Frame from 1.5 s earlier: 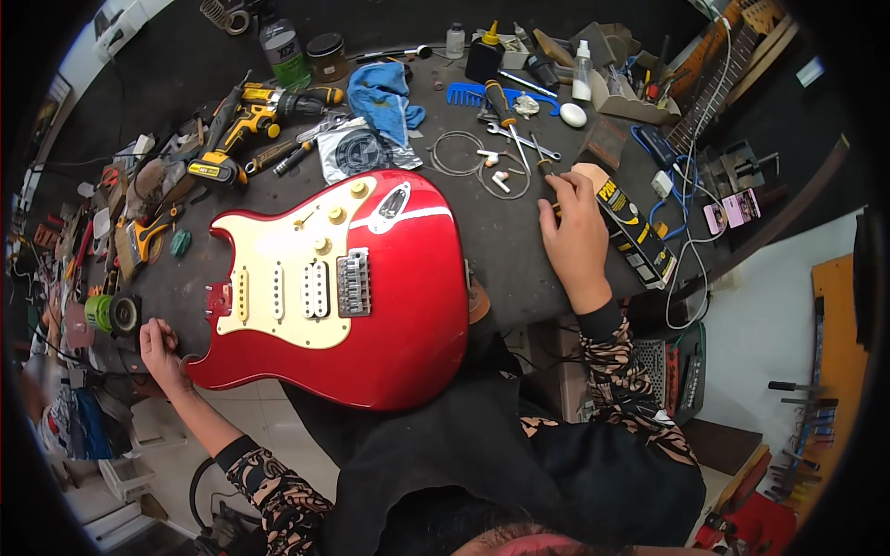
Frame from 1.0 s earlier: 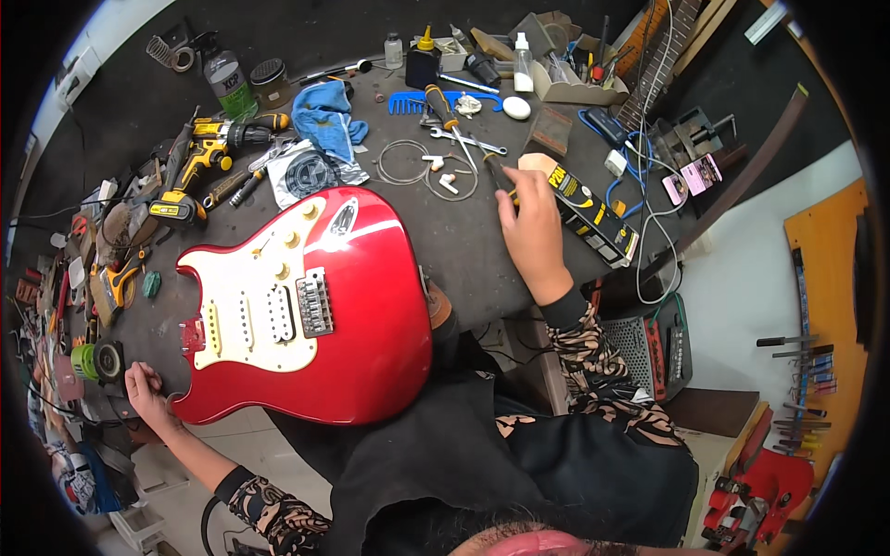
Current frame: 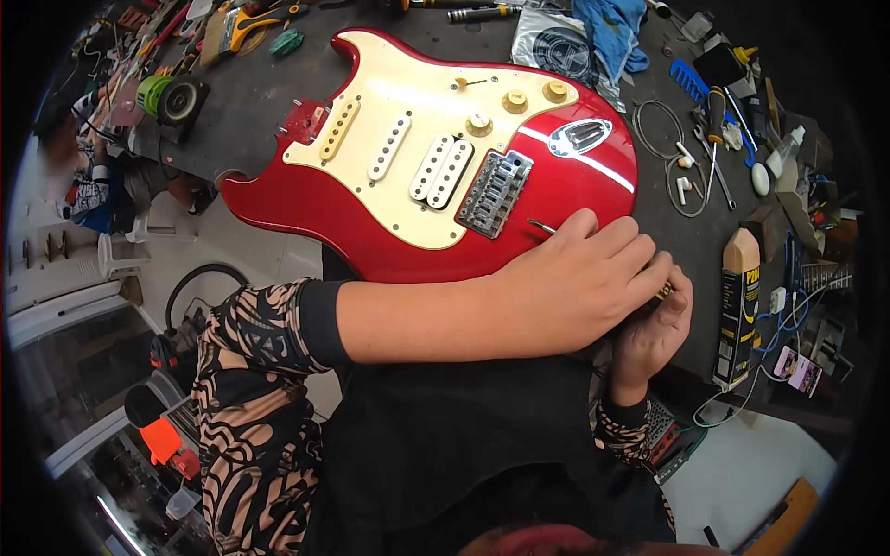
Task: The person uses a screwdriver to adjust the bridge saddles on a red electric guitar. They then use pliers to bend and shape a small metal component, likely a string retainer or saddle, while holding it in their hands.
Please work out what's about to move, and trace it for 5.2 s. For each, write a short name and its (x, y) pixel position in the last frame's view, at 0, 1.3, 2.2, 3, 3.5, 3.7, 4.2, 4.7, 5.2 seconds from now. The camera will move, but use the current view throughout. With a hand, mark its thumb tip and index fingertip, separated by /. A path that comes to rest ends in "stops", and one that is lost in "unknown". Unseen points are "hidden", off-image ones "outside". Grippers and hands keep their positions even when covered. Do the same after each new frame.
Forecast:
black and yellow screwdriver: (663, 291) (652, 275) (652, 279) (655, 282) (655, 276) (656, 279) (662, 283) (657, 277) (658, 273)
left hand: (618, 292)/(656, 256) (602, 283)/(630, 251) (616, 280)/(628, 251) (612, 276)/(620, 260) (614, 272)/(626, 249) (612, 269)/(622, 252) (611, 274)/(632, 250) (609, 267)/(620, 249) (606, 268)/(625, 244)
right hand: (683, 301)/(654, 263) (655, 278)/(637, 278) (646, 288)/(661, 258) (684, 279)/(668, 258) (654, 283)/(668, 251) (680, 271)/(664, 258) (659, 280)/(667, 248) (649, 285)/(658, 247) (662, 280)/(657, 251)

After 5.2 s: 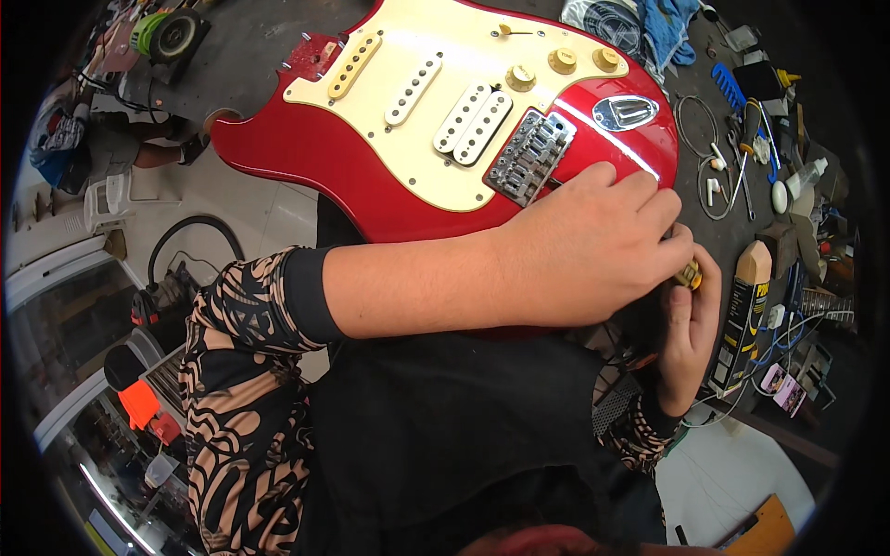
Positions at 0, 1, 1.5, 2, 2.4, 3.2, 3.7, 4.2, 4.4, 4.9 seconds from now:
black and yellow screwdriver: (687, 272) (559, 183) (560, 184) (634, 234) stops
left hand: (641, 259)/(662, 238) (642, 265)/(656, 246) (650, 265)/(653, 255) (502, 146)/(518, 142) (507, 142)/(500, 135) (503, 141)/(490, 134) (505, 140)/(495, 133) (503, 140)/(490, 136) (503, 141)/(492, 134) (507, 134)/(482, 123)
right hand: (686, 279)/(683, 249) (698, 264)/(678, 245) (695, 270)/(702, 235) (666, 275)/(676, 236) (676, 271)/(695, 230) (668, 266)/(702, 237) (663, 273)/(703, 229) (660, 276)/(697, 236) (660, 273)/(695, 232) (653, 285)/(692, 257)

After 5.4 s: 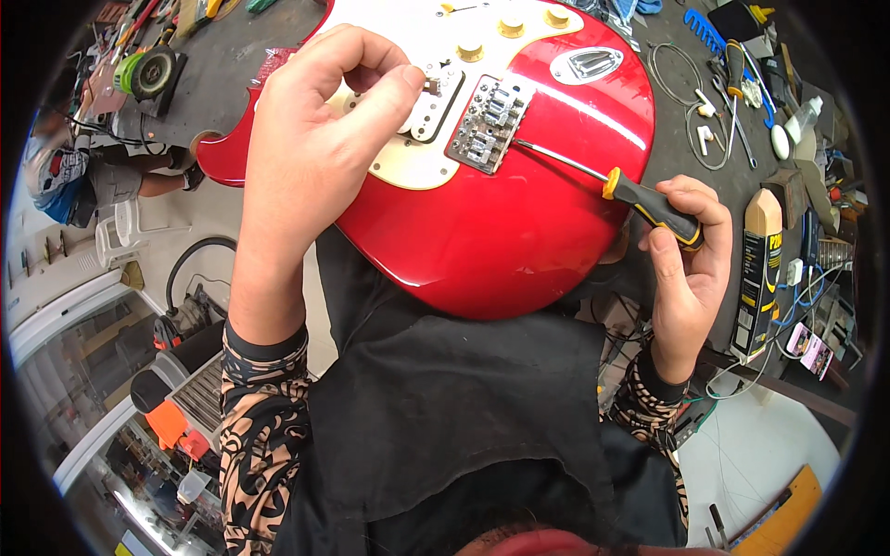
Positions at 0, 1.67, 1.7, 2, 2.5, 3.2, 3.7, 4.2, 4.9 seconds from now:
black and yellow screwdriver: (622, 188) (696, 173) stops
small metal bridge saddle: (432, 85) (505, 202) (514, 208) (528, 210) (517, 197) (510, 240) (527, 247) (657, 308) (668, 392)
left hand: (411, 76)/(396, 85) (458, 181)/(471, 170) (478, 190)/(489, 179) (500, 205)/(497, 190) (499, 209)/(502, 180) (496, 236)/(493, 224) (502, 237)/(510, 239) (627, 308)/(637, 289) (668, 386)/(676, 381)
right hand: (660, 228)/(673, 194) (647, 206)/(671, 177) (614, 213)/(632, 179) (526, 227)/(527, 176) (535, 213)/(536, 199) (532, 236)/(521, 211) (560, 260)/(549, 232) (663, 331)/(677, 313) (783, 389)/(780, 389)

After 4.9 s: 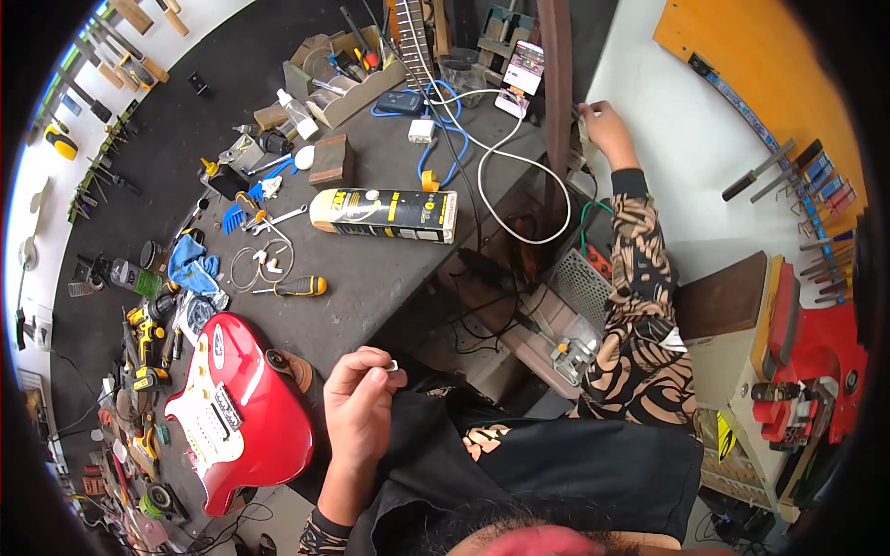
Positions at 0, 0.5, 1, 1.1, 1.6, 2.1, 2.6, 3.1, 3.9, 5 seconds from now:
small metal bridge saddle: (394, 366) (405, 369) (412, 375) (396, 386) (315, 433) (246, 468) (235, 456) (224, 444) (233, 472) (247, 481)
dark-handled pliers: hidden (592, 100) (611, 90) (638, 87) (253, 413) (236, 480) (238, 474) (245, 508) (251, 486) (265, 489)
left hand: (380, 368)/(382, 358) (396, 373)/(395, 367) (403, 374)/(407, 369) (398, 375)/(405, 371) (270, 438)/(265, 356) (241, 476)/(244, 451) (241, 464)/(243, 449) (271, 520)/(230, 483) (259, 488)/(225, 469) (266, 493)/(245, 484)
right hand: (592, 106)/(598, 107) (592, 96)/(599, 95) (647, 110)/(656, 108) (667, 120)/(676, 116) (317, 392)/(305, 371) (245, 462)/(239, 454) (249, 458)/(248, 453) (229, 447)/(229, 442) (241, 481)/(238, 469) (240, 475)/(263, 491)

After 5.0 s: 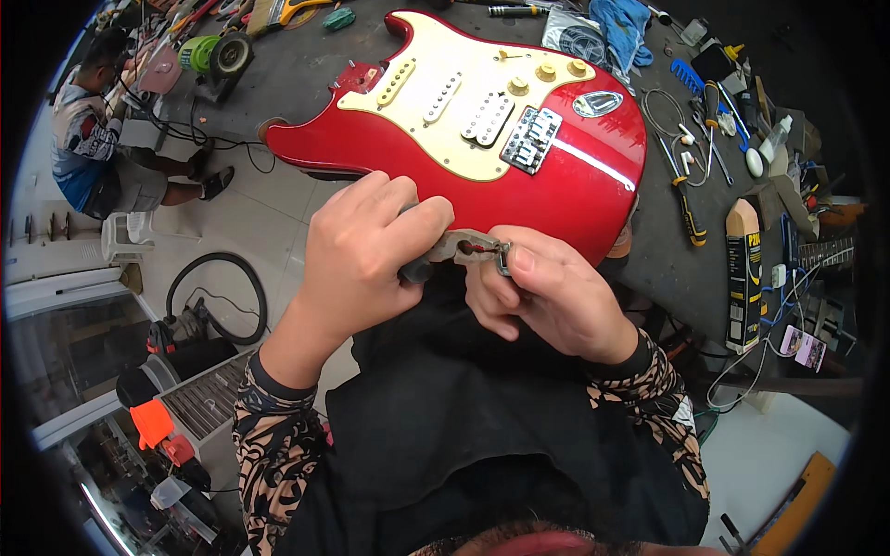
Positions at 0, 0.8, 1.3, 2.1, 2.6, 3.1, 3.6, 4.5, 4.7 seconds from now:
small metal bridge saddle: (503, 259) (503, 275) (515, 296) (510, 304) (509, 312) (467, 277) (438, 318) (439, 300) (439, 295)
dark-handled pliers: (439, 249) (444, 264) (448, 278) (448, 276) (451, 282) (438, 286) (399, 292) (407, 291) (407, 289)
left hand: (418, 244)/(435, 217) (424, 262)/(441, 242) (420, 270)/(440, 247) (428, 259)/(446, 244) (432, 259)/(450, 246) (469, 292)/(461, 269) (413, 271)/(409, 258) (418, 275)/(416, 260) (416, 276)/(417, 259)
right hand: (516, 247)/(496, 293) (499, 282)/(495, 295) (515, 272)/(530, 317) (507, 295)/(524, 335) (516, 286)/(531, 338) (453, 311)/(477, 284) (441, 309)/(449, 339) (439, 314)/(438, 296) (438, 310)/(441, 290)

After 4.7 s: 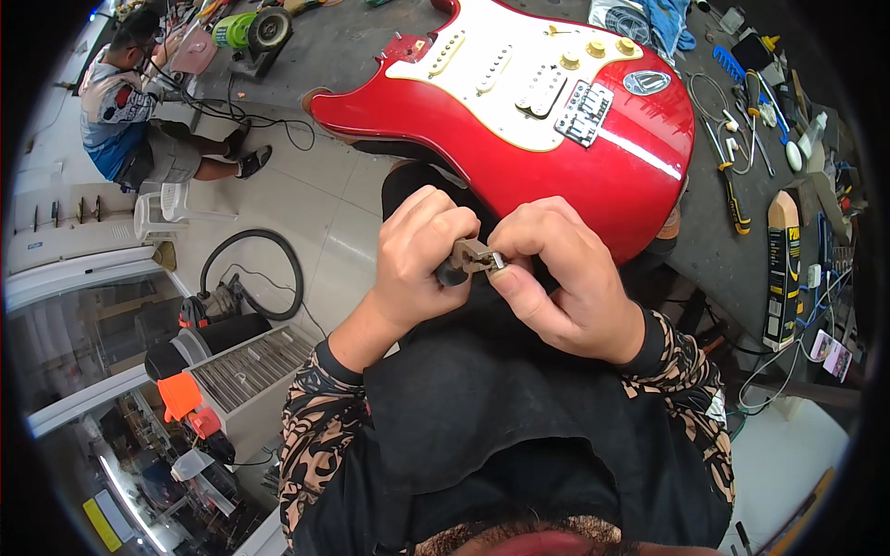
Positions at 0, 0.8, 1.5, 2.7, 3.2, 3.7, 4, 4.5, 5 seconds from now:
small metal bridge saddle: (498, 261) (507, 257) (516, 261) (491, 263) (491, 266) (493, 268) (502, 286) (511, 257) (512, 263)
dark-handled pliers: (460, 257) (467, 256) (470, 256) (461, 261) (465, 265) (463, 266) (461, 268) (475, 260) (443, 300)
left hand: (469, 245)/(472, 226) (471, 247)/(478, 227) (470, 243)/(479, 220) (485, 241)/(484, 224) (512, 261)/(484, 231) (493, 248)/(480, 230) (468, 239)/(470, 223) (493, 249)/(495, 222) (495, 255)/(490, 242)
right hand: (495, 277)/(500, 255) (507, 269)/(516, 264) (509, 279)/(519, 258) (499, 276)/(508, 261) (497, 279)/(513, 263) (497, 289)/(512, 275) (509, 291)/(516, 294) (512, 273)/(521, 253) (519, 279)/(525, 258)

